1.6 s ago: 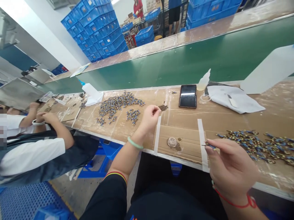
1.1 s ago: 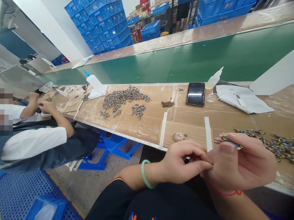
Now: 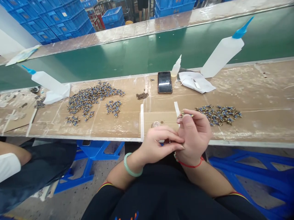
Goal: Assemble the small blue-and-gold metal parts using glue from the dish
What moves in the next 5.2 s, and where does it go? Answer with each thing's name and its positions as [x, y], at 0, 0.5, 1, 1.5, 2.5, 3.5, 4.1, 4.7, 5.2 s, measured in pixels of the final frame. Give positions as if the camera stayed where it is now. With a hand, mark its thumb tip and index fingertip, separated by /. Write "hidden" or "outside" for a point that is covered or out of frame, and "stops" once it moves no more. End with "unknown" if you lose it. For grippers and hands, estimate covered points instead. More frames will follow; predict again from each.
blue-and-gold metal part: [185, 115] [177, 114] [173, 120] [164, 129] [166, 130] [167, 128] [167, 128] [150, 136] [153, 139]
tiny brown metal cap: hidden hidden [148, 135] [136, 133] [139, 133] [140, 134] [140, 134] [144, 136] [148, 140]
left hand: [191, 151]/[184, 147] [166, 138]/[160, 138] [149, 135]/[149, 139] [136, 134]/[137, 135] [139, 135]/[140, 137] [140, 135]/[140, 136] [141, 135]/[140, 137] [144, 138]/[142, 140] [149, 142]/[146, 144]
right hand: [182, 113]/[181, 114] [176, 114]/[172, 113] [171, 121]/[168, 119] [164, 128]/[161, 129] [167, 129]/[163, 130] [167, 127]/[164, 128] [168, 125]/[164, 127] [148, 138]/[145, 136] [152, 140]/[147, 137]

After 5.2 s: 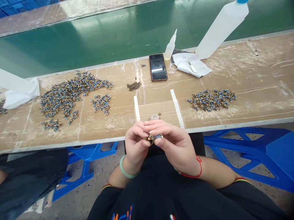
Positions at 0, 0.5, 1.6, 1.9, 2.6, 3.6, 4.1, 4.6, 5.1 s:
blue-and-gold metal part: [154, 137] [159, 136] [166, 130] [171, 128] [182, 127] [182, 121] [183, 117] [187, 101] [185, 94]
left hand: [151, 143]/[146, 142] [152, 139]/[151, 140] [153, 136]/[154, 132] [157, 140]/[158, 129] [161, 143]/[160, 124] [162, 137]/[165, 118] [170, 138]/[171, 116] [124, 116]/[124, 111] [105, 115]/[104, 117]
right hand: [154, 140]/[148, 138] [156, 138]/[149, 136] [159, 131]/[156, 130] [164, 129]/[160, 127] [169, 128]/[172, 125] [172, 121]/[169, 120] [182, 116]/[172, 130] [185, 106]/[186, 109] [191, 107]/[188, 112]

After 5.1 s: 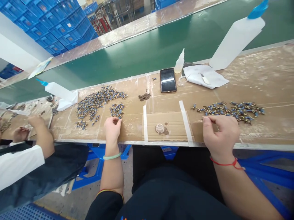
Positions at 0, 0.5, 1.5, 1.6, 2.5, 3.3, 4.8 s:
blue-and-gold metal part: [118, 119] [129, 121] [165, 132] [168, 131] [187, 121] [182, 120] [174, 110]
left hand: [120, 120]/[119, 121] [133, 121]/[131, 124] [164, 129]/[163, 134] [164, 125]/[162, 130] [137, 101]/[139, 103] [139, 97]/[138, 101] [163, 131]/[166, 132]
right hand: [205, 119]/[202, 124] [168, 127]/[162, 126] [163, 134]/[161, 133] [168, 130]/[166, 129] [189, 119]/[184, 119] [182, 118]/[178, 118] [175, 109]/[171, 109]

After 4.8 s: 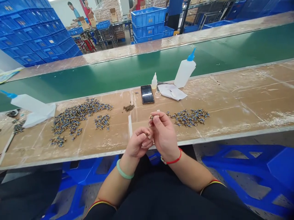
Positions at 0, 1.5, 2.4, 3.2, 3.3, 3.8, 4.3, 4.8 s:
blue-and-gold metal part: [153, 117] [188, 117] [163, 118] [153, 134] stops
left hand: [146, 135]/[148, 137] [174, 141]/[173, 144] [147, 139]/[146, 140] [132, 146]/[134, 146] [133, 146]/[135, 146] [134, 147]/[136, 147] [135, 146]/[136, 147] [134, 144]/[136, 144]
right hand: [153, 116]/[150, 116] [190, 119]/[183, 112] [163, 118]/[160, 118] [151, 135]/[151, 137] [151, 136]/[150, 137] [153, 134]/[153, 136] [153, 133]/[153, 136] [154, 132]/[153, 134]

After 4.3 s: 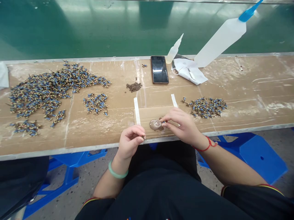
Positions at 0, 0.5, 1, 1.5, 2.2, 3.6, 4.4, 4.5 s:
blue-and-gold metal part: [162, 123] [161, 121] [169, 132] [167, 145] [168, 146] hidden hidden hidden
left hand: [145, 139]/[144, 138] [144, 137]/[143, 135] [163, 143]/[162, 139] [165, 153]/[163, 149] [168, 154]/[165, 150] [134, 137]/[133, 135] [126, 138]/[125, 137] [125, 138]/[124, 137]
right hand: [162, 122]/[161, 125] [162, 120]/[161, 122] [178, 135]/[164, 134] [184, 154]/[170, 147] [187, 155]/[171, 148] [127, 111]/[125, 115] [111, 112]/[111, 115] [110, 113]/[111, 116]

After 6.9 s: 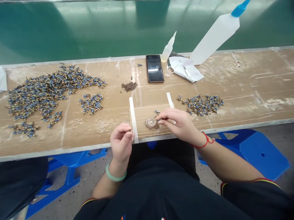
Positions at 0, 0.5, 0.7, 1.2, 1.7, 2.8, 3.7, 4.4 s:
blue-and-gold metal part: [158, 122] [157, 123] [158, 123] [157, 123] [158, 122] [166, 142] [169, 137] [184, 131]
tiny brown metal cap: [132, 131] [134, 131] [134, 132] [134, 132] [134, 132] [159, 142] hidden hidden
left hand: [131, 132]/[130, 131] [133, 134]/[133, 132] [133, 134]/[133, 132] [133, 134]/[132, 131] [134, 134]/[134, 132] [161, 146]/[159, 141] [156, 142]/[165, 136] [168, 147]/[172, 129]
right hand: [159, 119]/[157, 123] [159, 120]/[156, 125] [159, 120]/[157, 125] [159, 119]/[156, 124] [160, 119]/[157, 123] [172, 142]/[166, 142] [175, 140]/[162, 139] [187, 136]/[190, 131]

